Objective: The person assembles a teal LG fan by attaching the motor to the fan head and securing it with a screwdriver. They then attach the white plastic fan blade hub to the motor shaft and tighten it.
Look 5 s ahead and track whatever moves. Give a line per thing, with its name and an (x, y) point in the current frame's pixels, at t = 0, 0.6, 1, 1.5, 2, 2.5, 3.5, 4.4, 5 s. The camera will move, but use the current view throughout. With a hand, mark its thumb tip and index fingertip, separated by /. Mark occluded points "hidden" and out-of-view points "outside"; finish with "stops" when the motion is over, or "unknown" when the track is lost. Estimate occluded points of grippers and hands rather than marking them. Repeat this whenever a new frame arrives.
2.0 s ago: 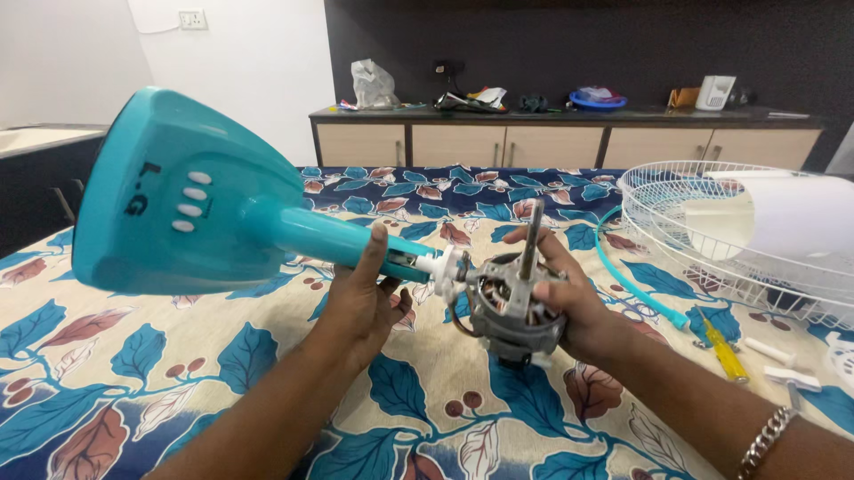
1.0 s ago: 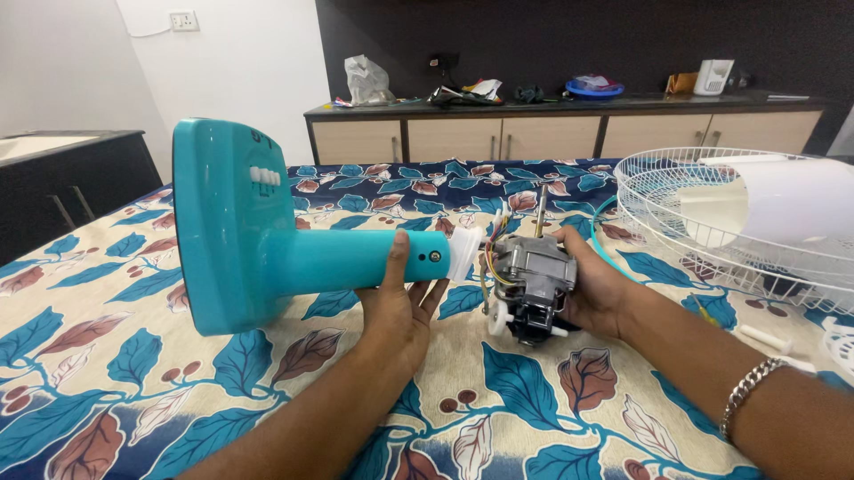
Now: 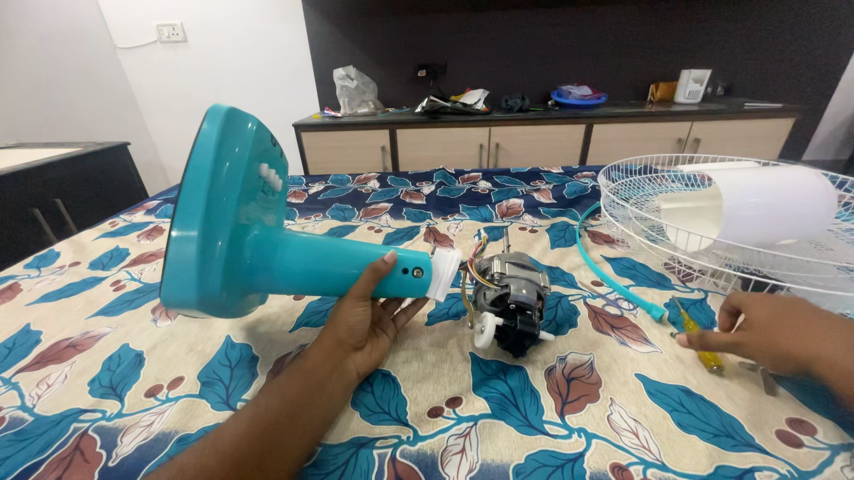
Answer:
yellow screwdriver: (699, 340) (685, 267) (686, 245) (798, 307) (773, 312) (762, 336) hidden hidden (410, 241)
white wing-head screw: (766, 379) (766, 379) (766, 379) (766, 379) (766, 379) (749, 358) hidden hidden (407, 258)
right hand: (683, 346)/(730, 340) (691, 284)/(698, 297) (661, 258)/(673, 282) (767, 327)/(761, 322) (740, 345)/(764, 330) (738, 373)/(751, 352) (453, 212)/(453, 195) (488, 6)/outside (426, 256)/(434, 243)

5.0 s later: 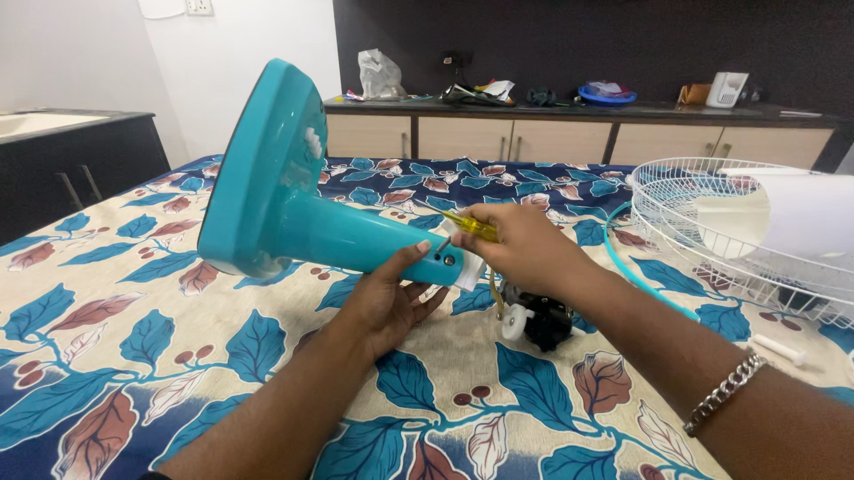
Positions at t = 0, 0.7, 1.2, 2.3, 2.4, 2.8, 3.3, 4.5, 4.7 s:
yellow screwdriver: (466, 224) (442, 250) (470, 234) (494, 221) (497, 213) (488, 219) (453, 244) (454, 239) (466, 211)
left hand: (425, 248)/(417, 246) (418, 248)/(421, 245) (421, 246)/(421, 246) (404, 237)/(413, 242) (405, 235)/(415, 243) (406, 236)/(415, 243) (404, 237)/(414, 244) (409, 238)/(417, 243) (412, 242)/(415, 243)
right hand: (455, 244)/(461, 233) (428, 266)/(429, 242) (449, 234)/(454, 233) (475, 224)/(473, 209) (479, 222)/(477, 237) (472, 223)/(473, 247) (445, 256)/(437, 213) (435, 269)/(453, 239) (448, 245)/(467, 231)

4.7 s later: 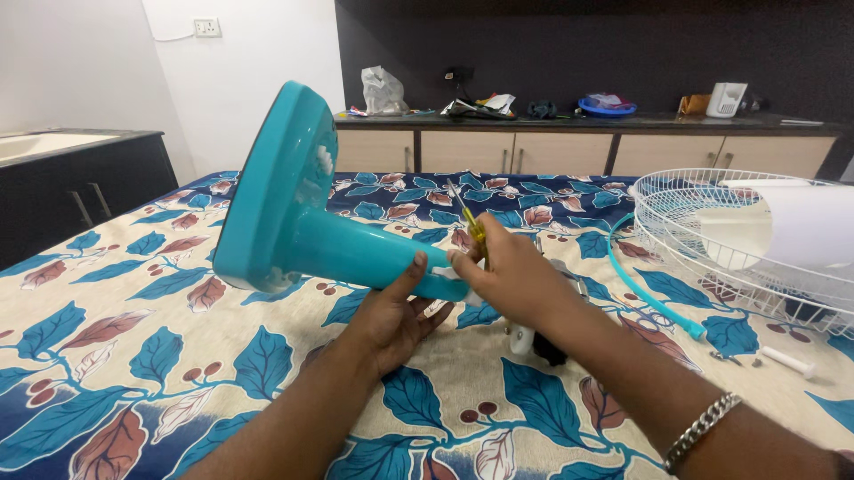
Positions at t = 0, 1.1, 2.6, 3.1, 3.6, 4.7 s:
yellow screwdriver: (474, 227) (458, 245) (456, 265) (450, 261) (448, 241) (450, 234)
right hand: (456, 260)/(475, 246) (452, 286)/(457, 258) (455, 288)/(458, 271) (447, 302)/(437, 260) (439, 297)/(447, 260) (436, 299)/(448, 260)

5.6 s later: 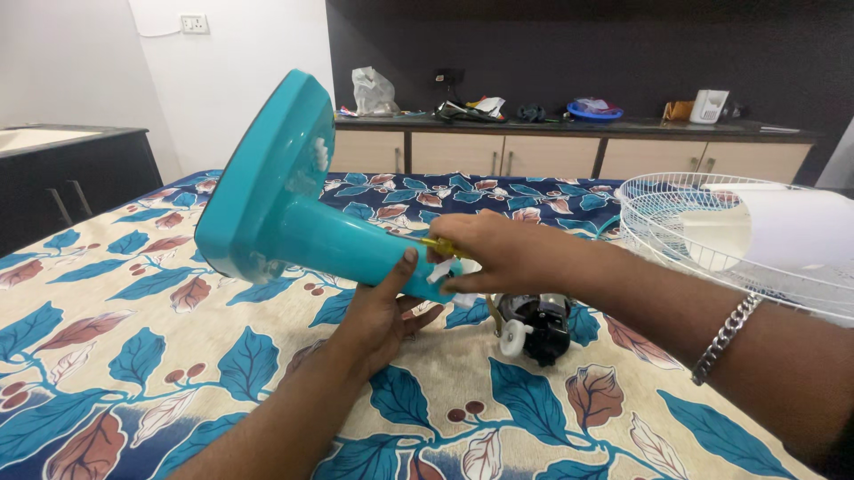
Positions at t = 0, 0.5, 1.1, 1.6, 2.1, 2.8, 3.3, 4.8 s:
yellow screwdriver: (439, 247) (437, 256) (438, 232) (424, 245) (443, 234) (440, 234) (434, 244) (496, 194)
white wing-head screw: (440, 271) (448, 272) (443, 280) (440, 267) (437, 254) (439, 261) stops
right hand: (444, 293)/(437, 258) (441, 306)/(415, 264) (417, 266)/(446, 256) (433, 299)/(428, 251) (438, 273)/(456, 251) (429, 266)/(442, 243) (446, 291)/(434, 256) (501, 208)/(478, 212)

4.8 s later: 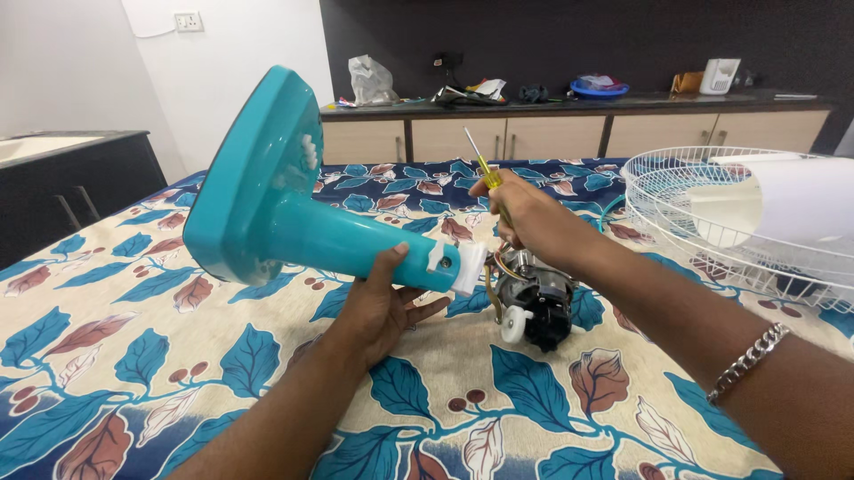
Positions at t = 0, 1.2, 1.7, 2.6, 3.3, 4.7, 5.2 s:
yellow screwdriver: (490, 179) (494, 224) (493, 234) (479, 236) (475, 237) (406, 434) (478, 260)
right hand: (495, 193)/(472, 199) (514, 196)/(497, 202) (510, 222)/(501, 217) (483, 236)/(480, 209) (500, 232)/(473, 202) (418, 462)/(376, 430) (476, 267)/(491, 234)

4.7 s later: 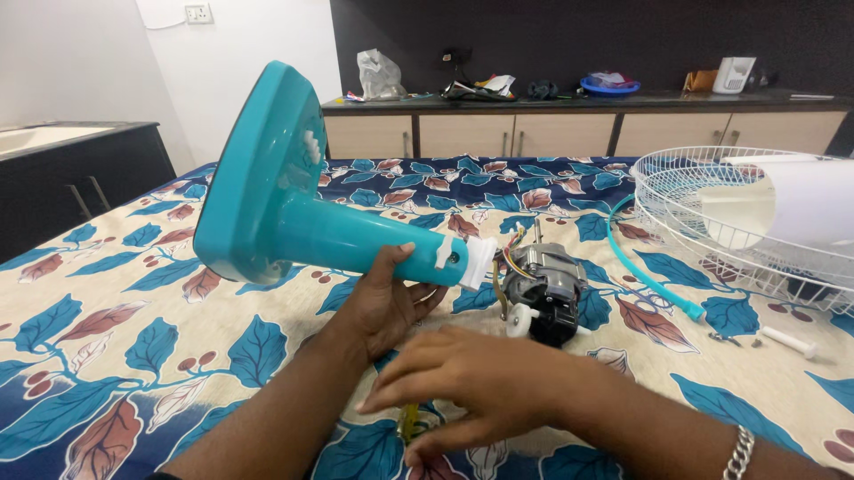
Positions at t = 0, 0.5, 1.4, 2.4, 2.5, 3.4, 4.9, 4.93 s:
yellow screwdriver: (411, 424) (487, 256) (490, 235) (483, 240) (483, 237) (477, 237) (486, 236) (486, 235)
right hand: (423, 452)/(382, 420) (485, 263)/(501, 230) (496, 240)/(501, 209) (483, 250)/(474, 205) (499, 247)/(484, 208) (488, 250)/(472, 200) (477, 253)/(485, 218) (477, 253)/(483, 218)

